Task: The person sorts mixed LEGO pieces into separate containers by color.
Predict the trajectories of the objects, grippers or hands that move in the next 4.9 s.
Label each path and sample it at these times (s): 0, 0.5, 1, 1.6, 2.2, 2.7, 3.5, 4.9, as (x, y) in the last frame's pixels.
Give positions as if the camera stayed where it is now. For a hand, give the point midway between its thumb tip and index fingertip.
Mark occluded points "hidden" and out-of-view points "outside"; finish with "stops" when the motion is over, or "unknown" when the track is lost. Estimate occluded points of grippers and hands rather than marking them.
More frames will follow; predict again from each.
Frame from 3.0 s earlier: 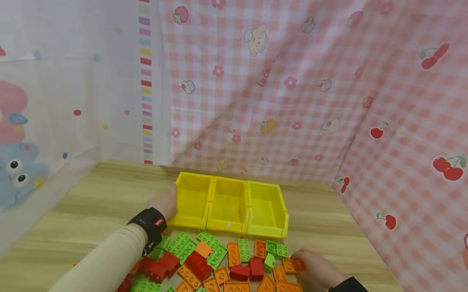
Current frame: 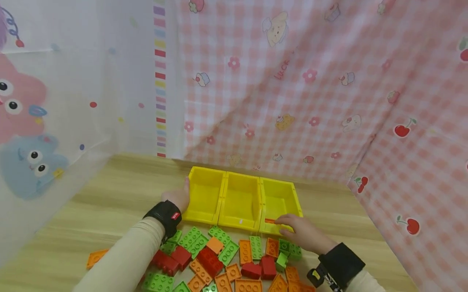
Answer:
orange 2x4 LEGO plate: (301, 288) (301, 288) outside (307, 282) (290, 240) (279, 216) (272, 216) (274, 218)
right hand: (273, 225) (291, 274) (296, 287) (298, 279) (284, 239) (275, 216) (267, 213) (276, 238)

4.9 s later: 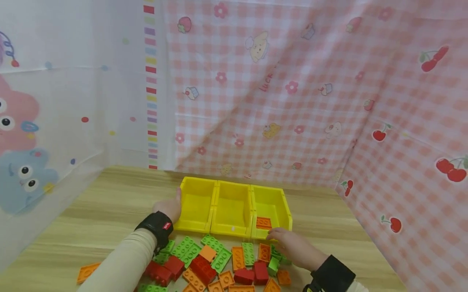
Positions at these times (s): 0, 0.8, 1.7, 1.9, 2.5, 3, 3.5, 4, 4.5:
orange 2x4 LEGO plate: (271, 287) (272, 291) (272, 281) (271, 270) (268, 224) (264, 211) (262, 213) stops
right hand: (267, 242) (264, 288) (264, 279) (266, 267) (266, 224) (261, 210) (259, 210) stops

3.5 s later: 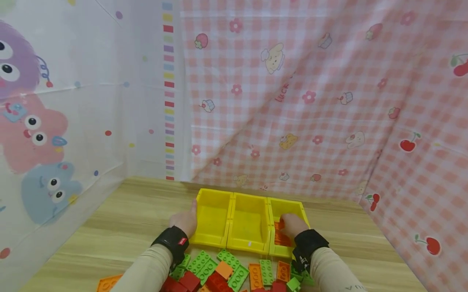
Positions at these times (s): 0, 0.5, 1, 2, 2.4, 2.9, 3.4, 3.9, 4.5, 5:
orange 2x2 LEGO piece: outside outside outside outside outside outside (311, 285) (299, 238) (296, 238) (295, 240)
right hand: (276, 223) (277, 223) (277, 227) (292, 271) outside outside (304, 285) (294, 239) stops

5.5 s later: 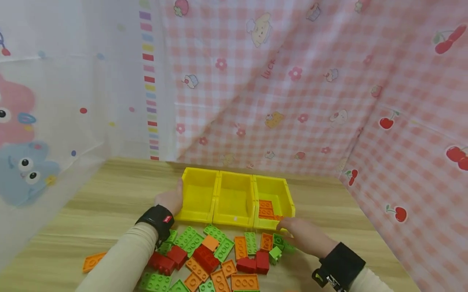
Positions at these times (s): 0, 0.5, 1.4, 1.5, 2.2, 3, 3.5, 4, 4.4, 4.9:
orange 2x2 LEGO piece: outside outside (291, 289) (291, 277) (276, 211) (273, 210) (276, 214) stops
right hand: (276, 233) (281, 287) (278, 288) (277, 278) (268, 212) (271, 208) (272, 215) (279, 239) (268, 283) outside

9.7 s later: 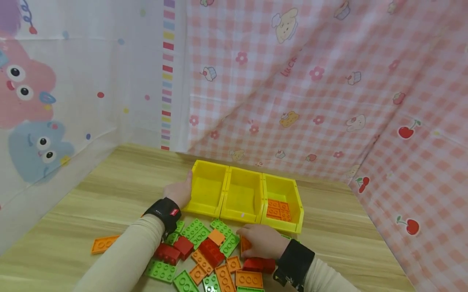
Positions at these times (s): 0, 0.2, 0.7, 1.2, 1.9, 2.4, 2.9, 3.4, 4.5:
orange 2x4 LEGO plate: (245, 244) (247, 238) (275, 214) (278, 194) (271, 193) stops
orange 2x2 LEGO piece: (233, 264) (233, 264) (233, 264) (233, 264) (233, 264) (233, 264) (233, 264) (233, 263) (284, 206)
right hand: (237, 241) (240, 235) (266, 212) (272, 190) (267, 191) (268, 193) (254, 226) (230, 263) (277, 205)

